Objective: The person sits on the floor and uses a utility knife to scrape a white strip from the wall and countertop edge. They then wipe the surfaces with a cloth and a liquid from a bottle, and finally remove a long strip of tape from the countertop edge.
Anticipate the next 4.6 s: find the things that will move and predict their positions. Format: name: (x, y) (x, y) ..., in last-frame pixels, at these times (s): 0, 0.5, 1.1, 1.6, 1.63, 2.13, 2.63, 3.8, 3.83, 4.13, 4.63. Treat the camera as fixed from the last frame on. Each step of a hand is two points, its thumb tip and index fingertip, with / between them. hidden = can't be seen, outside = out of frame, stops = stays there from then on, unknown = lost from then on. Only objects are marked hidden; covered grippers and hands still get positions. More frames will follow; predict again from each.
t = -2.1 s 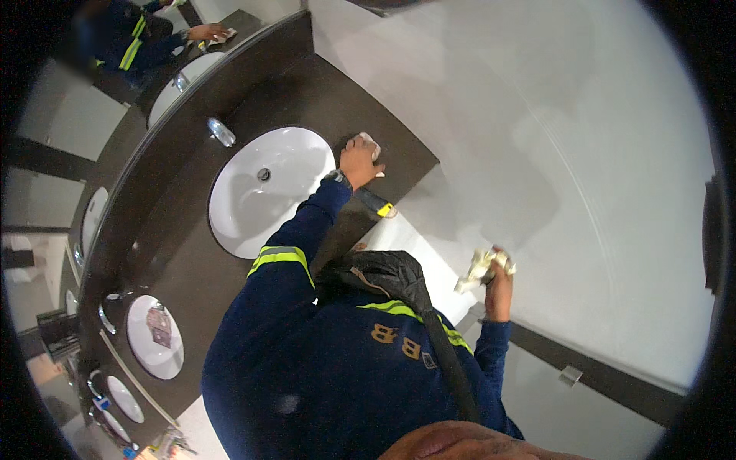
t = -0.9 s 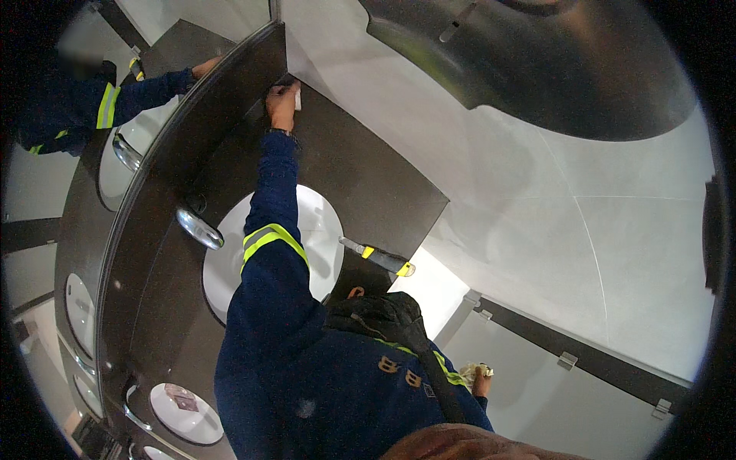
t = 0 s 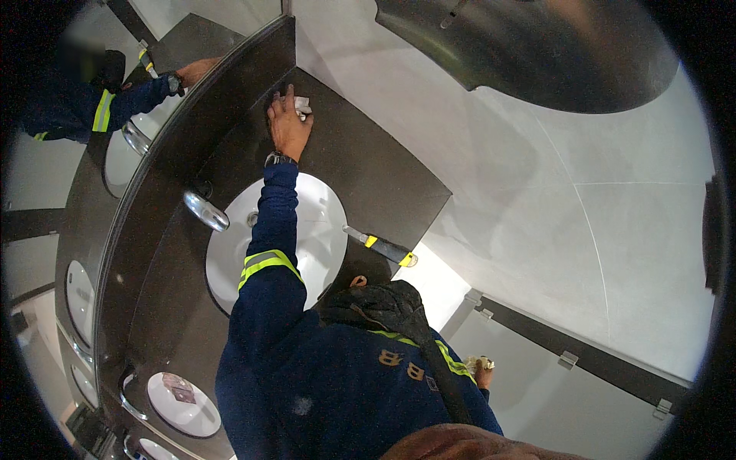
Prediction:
white wiping cloth: (301, 107) (291, 86) (316, 92) (380, 132) (352, 115) (320, 114) (278, 86) (486, 276) (491, 273) (353, 132) (445, 263)
crumpled yellowish tape wad: (477, 365) (476, 361) (468, 369) (472, 365) (471, 364) (472, 366) (470, 360) (471, 366) (472, 367) (457, 368) (461, 361)
left hand: (307, 112)/(291, 85) (280, 83)/(277, 78) (330, 109)/(327, 102) (372, 133)/(376, 123) (346, 118)/(348, 106) (320, 145)/(324, 134) (293, 101)/(293, 90) (468, 260)/(474, 252) (471, 259)/(477, 249) (350, 134)/(348, 124) (442, 257)/(439, 254)
right hand: (476, 359)/(480, 355) (475, 356)/(479, 352) (467, 371)/(470, 369) (475, 358)/(478, 356) (474, 358)/(477, 356) (470, 359)/(474, 356) (474, 354)/(477, 351) (478, 358)/(481, 354) (479, 359)/(482, 356) (462, 362)/(465, 360) (462, 360)/(467, 356)

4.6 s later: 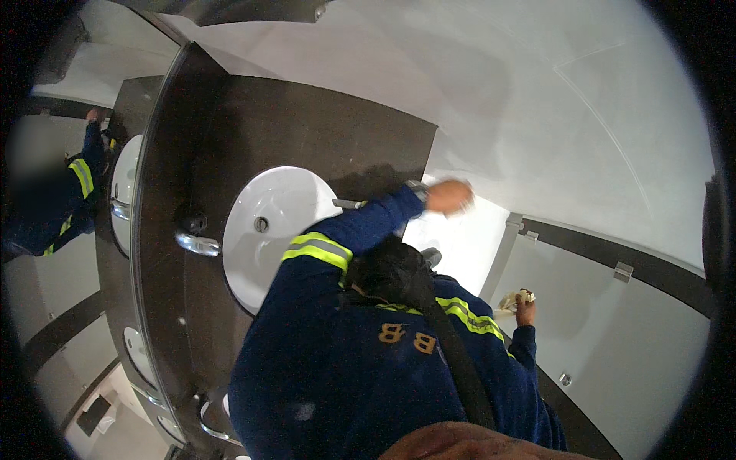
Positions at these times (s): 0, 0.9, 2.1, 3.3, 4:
white wiping cloth: (462, 205) (278, 101) (341, 127) (309, 88) (373, 113)
left hand: (456, 199)/(454, 196) (288, 114)/(280, 108) (335, 130)/(327, 119) (300, 84)/(293, 83) (366, 111)/(361, 102)

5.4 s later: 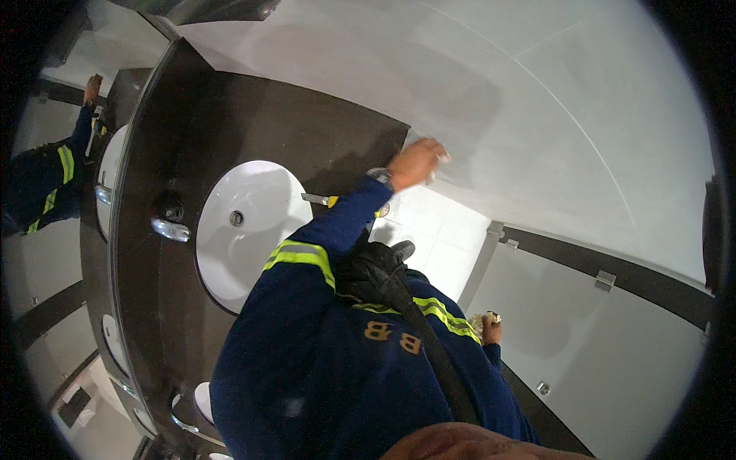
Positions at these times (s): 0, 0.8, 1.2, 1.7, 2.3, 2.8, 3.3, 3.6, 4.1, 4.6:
white wiping cloth: (438, 166) (413, 131) (371, 108) (373, 104) (441, 116) (417, 252) (355, 351) (357, 382) (373, 364) hidden
crumpled yellowish tape wad: (483, 322) (477, 317) (487, 322) (506, 307) (511, 278) (505, 254) (483, 270) (448, 243) (388, 163) (366, 174)
left hand: (429, 154)/(434, 150) (414, 132)/(410, 130) (371, 102)/(366, 100) (367, 103)/(364, 102) (410, 101)/(410, 103) (408, 250)/(405, 246) (357, 350)/(353, 350) (356, 381)/(354, 381) (372, 365)/(371, 364) (399, 352)/(398, 351)
right hand: (483, 316)/(486, 312) (479, 309)/(481, 306) (489, 310)/(492, 308) (505, 302)/(508, 299) (510, 268)/(513, 262) (493, 247)/(494, 241) (470, 262)/(476, 258) (426, 235)/(438, 229) (367, 167)/(372, 138) (356, 187)/(355, 161)

